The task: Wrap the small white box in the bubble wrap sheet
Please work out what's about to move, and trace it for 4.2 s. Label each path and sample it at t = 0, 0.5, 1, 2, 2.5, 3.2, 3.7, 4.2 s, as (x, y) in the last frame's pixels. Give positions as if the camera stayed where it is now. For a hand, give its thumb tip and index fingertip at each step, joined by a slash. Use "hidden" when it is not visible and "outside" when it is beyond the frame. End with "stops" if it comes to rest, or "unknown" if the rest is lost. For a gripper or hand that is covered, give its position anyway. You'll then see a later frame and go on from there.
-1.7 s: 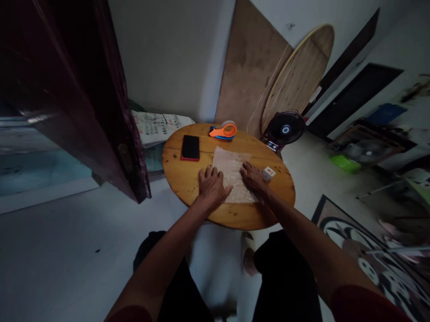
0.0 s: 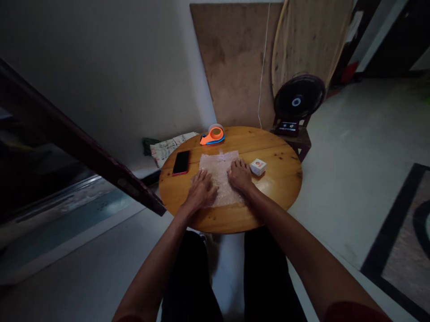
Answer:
small white box: (258, 167) (258, 167) (258, 167) (254, 167) (245, 172) (230, 171) (228, 172) (224, 175)
left hand: (217, 188)/(212, 175) (236, 193)/(228, 176) (237, 194)/(228, 176) (239, 195)/(230, 176) (239, 195)/(229, 176) (237, 192)/(229, 173) (225, 190)/(215, 176) (226, 194)/(213, 174)
right hand: (230, 170)/(233, 162) (233, 168)/(233, 160) (235, 169)/(234, 160) (250, 169)/(251, 157) (246, 180)/(243, 172) (230, 176)/(227, 165) (229, 179)/(228, 167) (227, 181)/(224, 168)

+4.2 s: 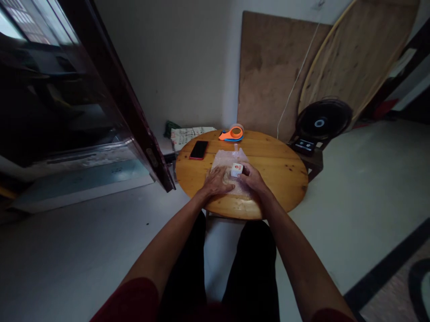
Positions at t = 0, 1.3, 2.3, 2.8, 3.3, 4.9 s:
bubble wrap sheet: (229, 173) (230, 173) (239, 167) (237, 165) (237, 167) (228, 166)
left hand: (234, 187)/(227, 167) (227, 181)/(225, 167) (231, 163)/(232, 165) (234, 166)/(233, 166) (235, 167)/(233, 167) unknown

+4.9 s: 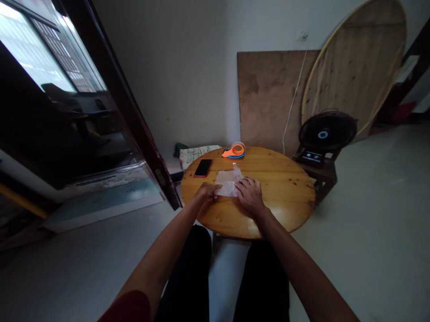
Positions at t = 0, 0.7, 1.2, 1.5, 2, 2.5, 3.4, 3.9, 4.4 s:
bubble wrap sheet: (228, 182) (234, 182) (236, 179) (237, 178) (241, 181) (241, 181) (236, 181) stops
right hand: (236, 189)/(234, 185) (237, 190)/(235, 184) (241, 192)/(240, 178) (243, 192)/(240, 178) (254, 186)/(255, 180) (252, 185)/(250, 184) (244, 181)/(240, 184) (241, 188)/(237, 182) (245, 188)/(239, 175)

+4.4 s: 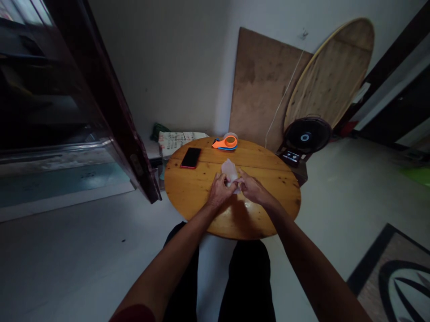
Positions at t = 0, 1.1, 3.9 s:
right hand: (241, 185)/(235, 170) (240, 193)/(237, 176) (237, 172)/(234, 170)

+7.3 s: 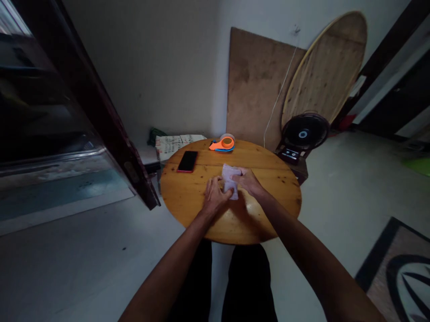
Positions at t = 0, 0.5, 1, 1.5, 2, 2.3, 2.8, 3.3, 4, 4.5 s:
bubble wrap sheet: (231, 181) (229, 186) (229, 190) (225, 191) (229, 193) (230, 195) (232, 192) (229, 190) stops
left hand: (230, 189)/(222, 178) (230, 189)/(222, 174) (227, 192)/(227, 181) (221, 202)/(227, 184) (226, 198)/(229, 188) (231, 193)/(232, 194) (233, 195)/(233, 188) (231, 195)/(229, 184) stops
right hand: (232, 177)/(230, 175) (234, 186)/(230, 185) (234, 192)/(225, 188) (233, 202)/(225, 190) (237, 199)/(227, 191) (235, 196)/(231, 194) (239, 187)/(234, 187) (240, 188)/(234, 184) stops

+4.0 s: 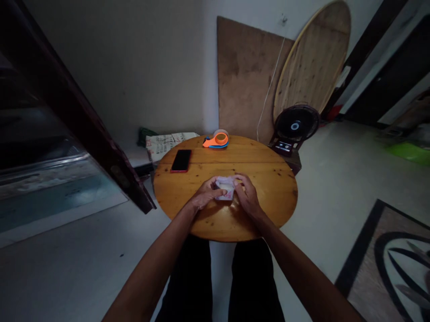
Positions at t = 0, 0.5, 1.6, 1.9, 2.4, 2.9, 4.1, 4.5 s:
left hand: (228, 192)/(226, 181) (227, 193)/(226, 181) (226, 188)/(227, 181) (226, 186)/(228, 181) (226, 185)/(227, 180) (226, 187)/(227, 181) (224, 183)/(226, 180) (224, 183)/(224, 179)
right hand: (236, 182)/(233, 178) (233, 184)/(229, 179) (232, 186)/(224, 182) (231, 187)/(224, 181) (231, 186)/(228, 179) (231, 181)/(228, 181) (227, 190)/(224, 184) (227, 190)/(228, 180)

